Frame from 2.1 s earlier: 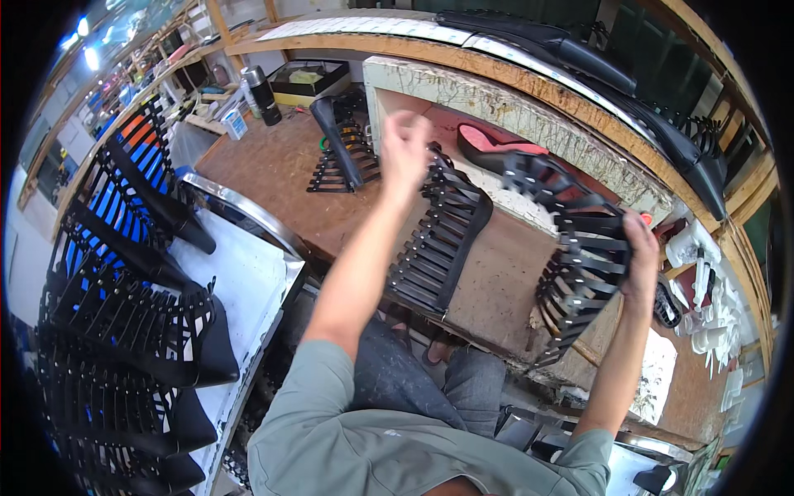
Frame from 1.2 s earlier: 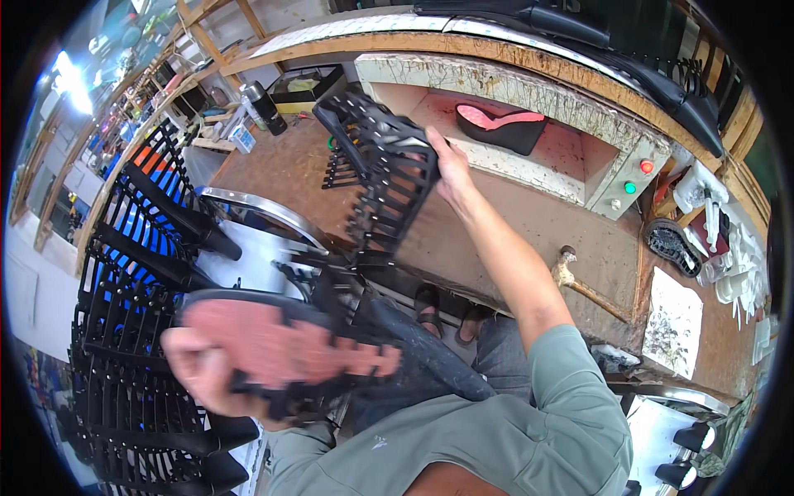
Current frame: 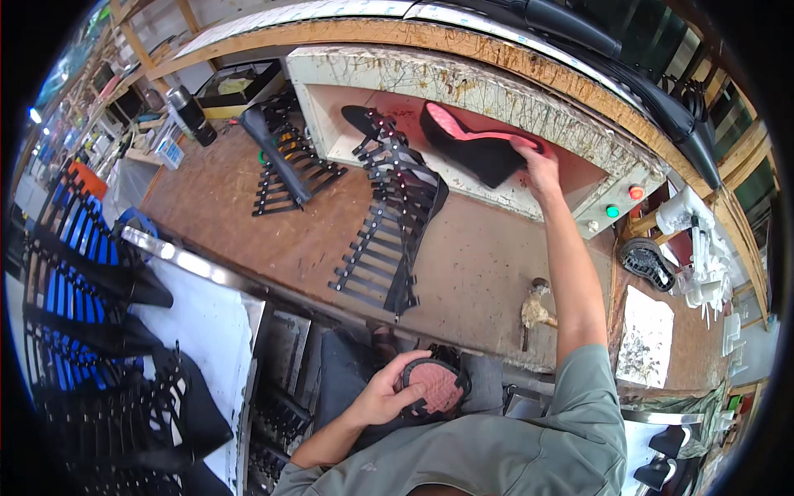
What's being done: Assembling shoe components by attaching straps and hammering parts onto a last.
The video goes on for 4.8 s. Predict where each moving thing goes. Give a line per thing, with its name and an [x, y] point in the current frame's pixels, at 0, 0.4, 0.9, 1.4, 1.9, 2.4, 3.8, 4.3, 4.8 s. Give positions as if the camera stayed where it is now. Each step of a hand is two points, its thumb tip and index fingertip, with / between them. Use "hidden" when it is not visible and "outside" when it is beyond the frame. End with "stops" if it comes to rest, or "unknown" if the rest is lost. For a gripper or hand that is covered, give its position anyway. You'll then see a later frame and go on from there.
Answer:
black studded strappy boot upper: [432, 387] [427, 408] [509, 343] [598, 397] [539, 452] [538, 446] [523, 458] [553, 436] [546, 444]
black wedge platform sole: [481, 149] [486, 357] [497, 400] [485, 321] [530, 285] [508, 288] [482, 298] [507, 288] [513, 296]
left hand: [424, 388]/[427, 353] [409, 414]/[401, 364] [469, 317]/[440, 278] [428, 277]/[401, 254] [518, 281]/[523, 252] [522, 335]/[523, 265] [523, 324]/[523, 272] [502, 351]/[536, 257] [517, 354]/[530, 261]
right hand: [515, 141]/[517, 138] [513, 312]/[533, 277] [571, 329]/[576, 316] [584, 337]/[574, 335] [526, 363]/[523, 362] [517, 366]/[518, 365] [521, 358]/[517, 355] [530, 347]/[528, 347] [524, 352]/[522, 356]

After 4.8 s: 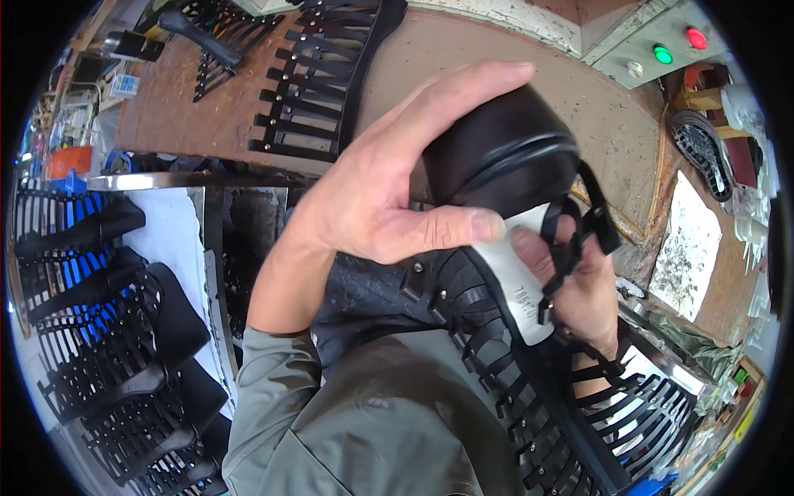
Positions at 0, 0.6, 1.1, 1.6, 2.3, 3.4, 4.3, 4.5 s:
black studded strappy boot upper: [546, 366] [521, 400] [567, 366] [648, 260] outside outside outside outside
black wedge platform sole: [496, 136] [456, 163] [452, 159] [446, 275] [393, 429] [398, 445] [438, 469] [436, 461]
left hand: [488, 246]/[507, 63] [478, 227]/[462, 116] [480, 144]/[444, 83] [416, 309]/[354, 260] [388, 427]/[409, 380] [408, 493]/[448, 428] [459, 484]/[466, 439] [461, 475]/[467, 433]
right hand: [517, 236]/[515, 241] [486, 277]/[484, 247] [579, 282]/[549, 245] [612, 224]/[593, 212] [419, 474]/[416, 452] [457, 450]/[479, 433] [474, 493]/[457, 436] [479, 489]/[453, 452]

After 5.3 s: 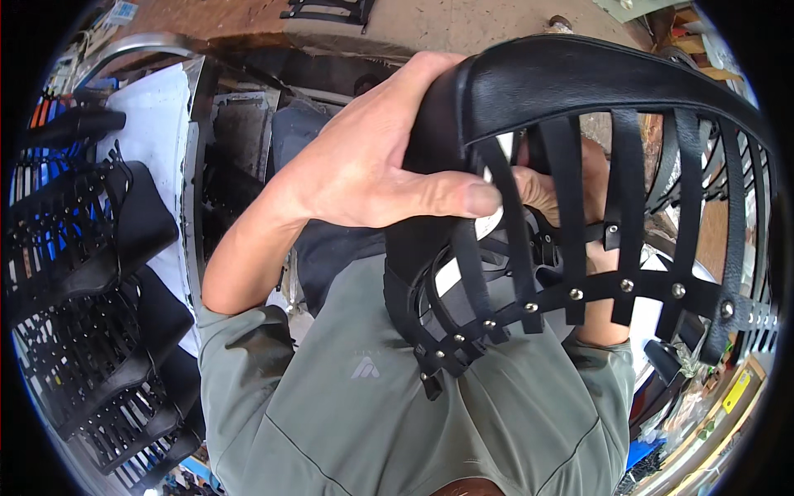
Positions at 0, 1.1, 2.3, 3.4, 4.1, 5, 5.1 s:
black studded strappy boot upper: [583, 174] [554, 73] [183, 368] [336, 371] [579, 193] [462, 412] [465, 392]
black wedge platform sole: [422, 229] [411, 150] [409, 229] [429, 110] [373, 178] [410, 176] [408, 166]
left hand: [491, 213]/[477, 79] [439, 91]/[447, 57] [365, 187]/[392, 84] [409, 157]/[436, 14] [307, 43]/[385, 50] [392, 248]/[396, 131] [379, 203]/[384, 128]
right hand: [496, 96]/[467, 75] [530, 81]/[505, 71] [420, 331]/[470, 180] [433, 235]/[486, 136] [453, 143]/[392, 143] [437, 195]/[493, 78] [425, 170]/[468, 83]

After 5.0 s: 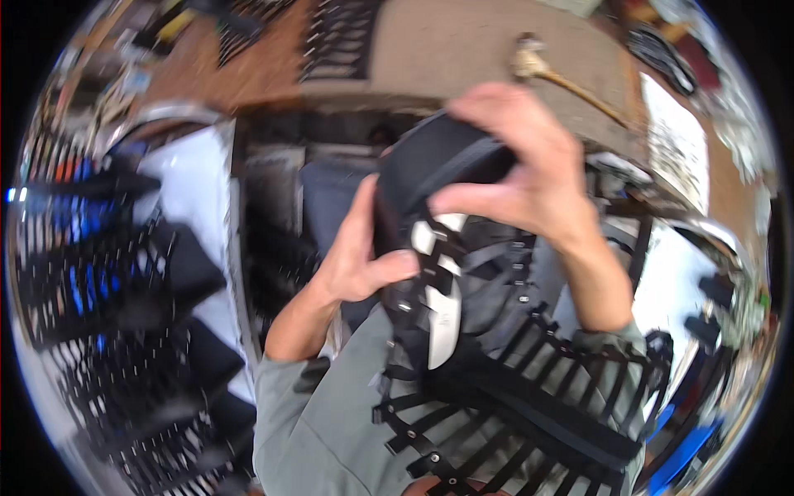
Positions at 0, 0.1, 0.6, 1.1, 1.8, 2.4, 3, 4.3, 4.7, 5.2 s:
black studded strappy boot upper: [502, 391] [507, 384] [443, 351] [442, 290] [425, 226] [457, 227] [510, 256] [479, 289] [468, 295] [500, 297]
black wedge platform sole: [416, 198] [415, 194] [348, 207] [322, 231] [294, 237] [314, 224] [362, 244] [356, 263] [337, 255] [368, 262]
black wedge platform sole: hidden hidden [604, 293] [582, 282] outside outside outside hidden hidden hidden
wooden-handled hammer: [564, 82] [564, 82] [564, 82] [564, 82] [564, 82] [564, 82] [517, 111] [498, 270] [459, 196] [507, 215]
left hand: [414, 259]/[399, 169] [398, 231]/[390, 170] [344, 174]/[369, 169] [315, 171]/[338, 169] [247, 205]/[277, 182] [274, 198]/[297, 178] [325, 244]/[361, 185] [326, 244]/[347, 192] [314, 216]/[346, 136] [363, 198]/[386, 153]
right hand: [439, 207]/[454, 106] [427, 192]/[442, 116] [542, 221]/[578, 209] [571, 279]/[582, 282] outside [485, 8]/outside [519, 52]/[493, 41] [428, 315]/[410, 274] [432, 200]/[409, 193] [480, 233]/[455, 237]

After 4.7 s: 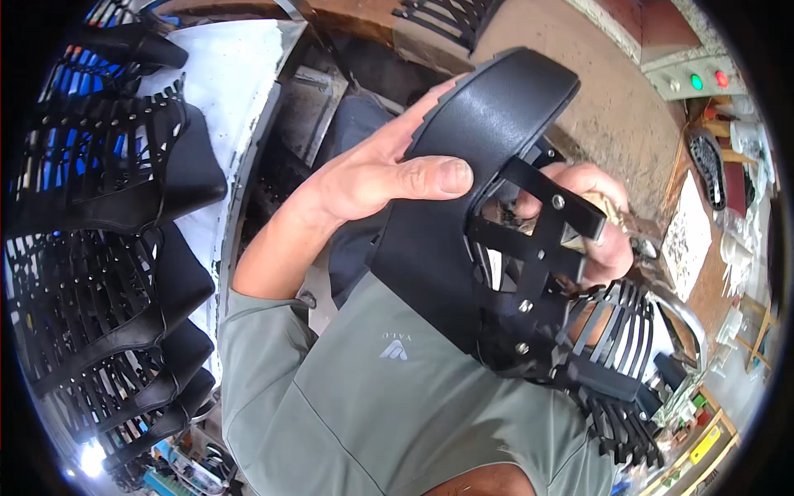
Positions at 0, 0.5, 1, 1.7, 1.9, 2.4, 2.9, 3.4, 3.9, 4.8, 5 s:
black studded strappy boot upper: [571, 316] [570, 322] [546, 311] [558, 329] [572, 333] [580, 331] [594, 320] [599, 325] [569, 335] [623, 308] [629, 344]
black wedge platform sole: [440, 217] [456, 236] [446, 227] [461, 242] [482, 232] [494, 221] [507, 221] [505, 212] [456, 241] [491, 276] [500, 312]
wooden-handled hammer: [583, 223] [590, 252] [573, 356] [589, 318] [568, 277] [565, 272] [596, 292] [602, 316] [566, 256] hidden hidden
left hand: [465, 169]/[494, 100] [502, 174]/[511, 137] [463, 143]/[484, 145] [499, 195]/[505, 128] [489, 248]/[503, 123] [490, 258]/[515, 133] [540, 223]/[531, 122] [545, 218]/[534, 142] [495, 186]/[497, 164] [485, 310]/[507, 234] [482, 332]/[518, 265]
right hand: [595, 226]/[548, 197] [583, 263]/[551, 252] [537, 362]/[531, 346] [564, 323]/[569, 283] [572, 321]/[574, 270] [555, 321]/[561, 289] [592, 328]/[592, 279] [579, 332]/[587, 295] [537, 255]/[540, 222] [533, 190]/[517, 176] [550, 192]/[533, 176]

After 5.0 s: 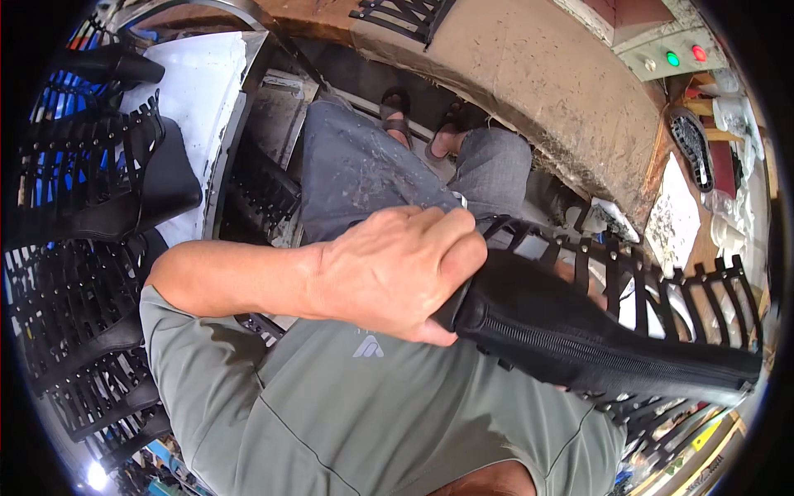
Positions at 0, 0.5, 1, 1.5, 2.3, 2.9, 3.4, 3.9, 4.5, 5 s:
black studded strappy boot upper: [595, 335] [618, 272] [600, 200] [559, 189] [523, 203] [529, 204] [551, 204] [596, 259] [555, 229] [560, 218]
black wedge platform sole: [453, 304] [472, 238] [433, 233] [420, 234] [404, 232] [405, 232] [426, 206] [460, 207] [423, 205] [428, 198]
wooden-handled hammer: hidden hidden [573, 236] [562, 274] [521, 332] [526, 281] [547, 294] [540, 331] [550, 339] [540, 302]
left hand: [439, 324]/[466, 255] [472, 272]/[486, 189] [536, 148]/[529, 140] [496, 128]/[489, 150] [446, 93]/[470, 127] [464, 103]/[483, 139] [412, 264]/[421, 203] [446, 260]/[458, 196] [418, 211]/[431, 182] [417, 208]/[437, 173]
right hand: [505, 180]/[489, 165] [559, 167]/[540, 146] [620, 240]/[564, 209] [532, 313]/[512, 264] [489, 324]/[490, 312] [526, 321]/[504, 262] [507, 314]/[500, 285] [597, 362]/[533, 322] [586, 332]/[576, 326] [514, 329]/[510, 288]

